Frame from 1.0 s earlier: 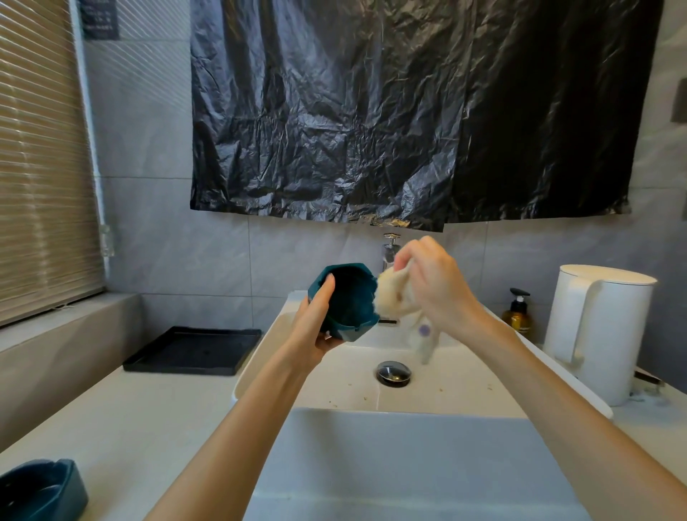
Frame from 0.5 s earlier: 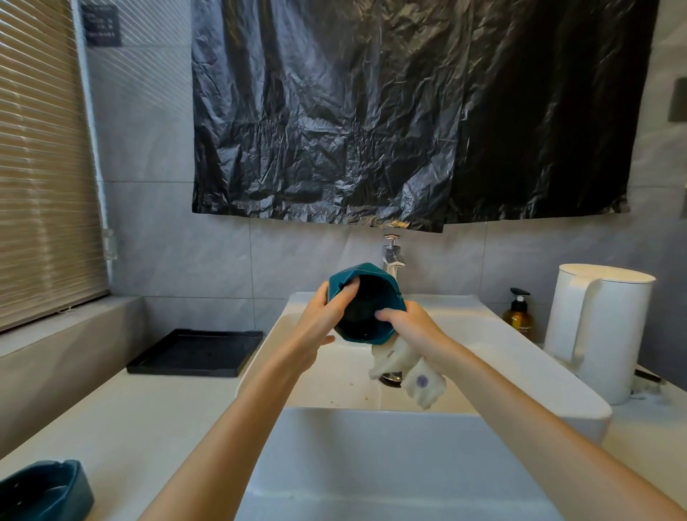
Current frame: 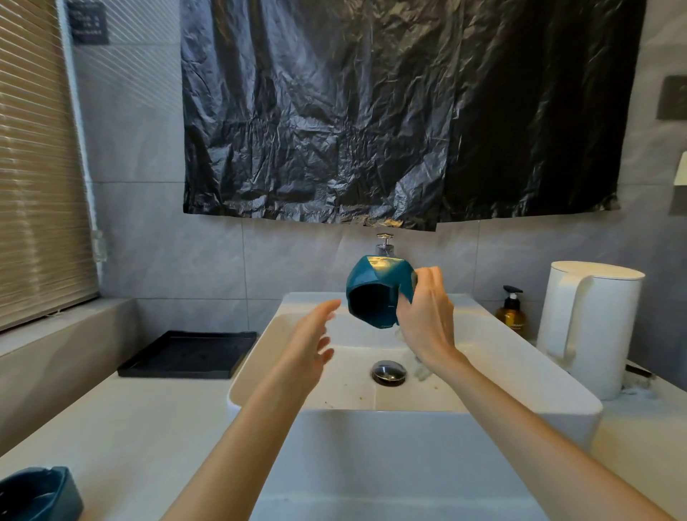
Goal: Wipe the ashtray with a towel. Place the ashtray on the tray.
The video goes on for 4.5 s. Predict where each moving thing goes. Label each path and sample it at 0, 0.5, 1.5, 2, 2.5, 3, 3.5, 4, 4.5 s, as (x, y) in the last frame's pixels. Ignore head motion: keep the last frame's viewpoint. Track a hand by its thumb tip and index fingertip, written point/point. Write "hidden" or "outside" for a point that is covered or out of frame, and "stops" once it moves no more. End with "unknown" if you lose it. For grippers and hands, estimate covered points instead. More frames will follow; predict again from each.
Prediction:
teal faceted ashtray: (379, 291) (371, 298) (343, 319) (340, 323) (347, 312) (338, 309) (271, 320) (171, 392) (157, 350)
cream dotted towel: (420, 365) (418, 380) (372, 356) (384, 357) (382, 326) (365, 316) (368, 381) outside outside
left hand: (342, 299)/(334, 311) (351, 287)/(364, 291) (336, 293)/(348, 297) (336, 293)/(348, 297) (334, 291)/(343, 291) (327, 292)/(341, 295) (266, 303)/(275, 310) (169, 377)/(176, 378) (157, 358)/(145, 369)
right hand: (399, 284)/(406, 279) (369, 316)/(394, 287) (357, 298)/(340, 279) (354, 304)/(336, 285) (376, 275)/(357, 280) (364, 274)/(347, 266) (346, 318)/(326, 325) (236, 383)/(237, 372) (151, 312)/(152, 342)

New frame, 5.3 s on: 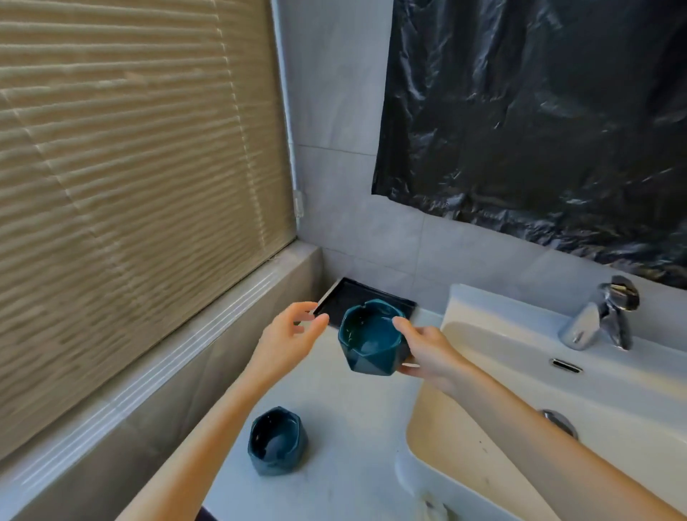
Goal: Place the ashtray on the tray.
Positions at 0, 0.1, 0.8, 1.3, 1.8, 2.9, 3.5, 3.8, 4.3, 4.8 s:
teal faceted ashtray: (372, 337) (370, 343) (326, 302) (346, 296) stops
teal faceted ashtray: (277, 440) (277, 440) (277, 440) (277, 440) (277, 440) (277, 440) (278, 443) (282, 446) (352, 351) (383, 316)
left hand: (326, 313)/(321, 303) (326, 323)/(325, 323) (311, 294)/(317, 291) (326, 282)/(328, 282) (328, 297)/(336, 286) (300, 288)/(310, 277) (255, 422)/(263, 408) (259, 432)/(266, 416) (319, 327)/(327, 322) (342, 302)/(347, 287)
right hand: (394, 319)/(386, 338) (390, 323)/(382, 341) (345, 298)/(346, 305) (361, 298)/(358, 305) (366, 294)/(367, 304) (340, 291)/(339, 290) (288, 438)/(300, 426) (295, 439)/(304, 430) (361, 352)/(370, 347) (393, 313)/(403, 314)

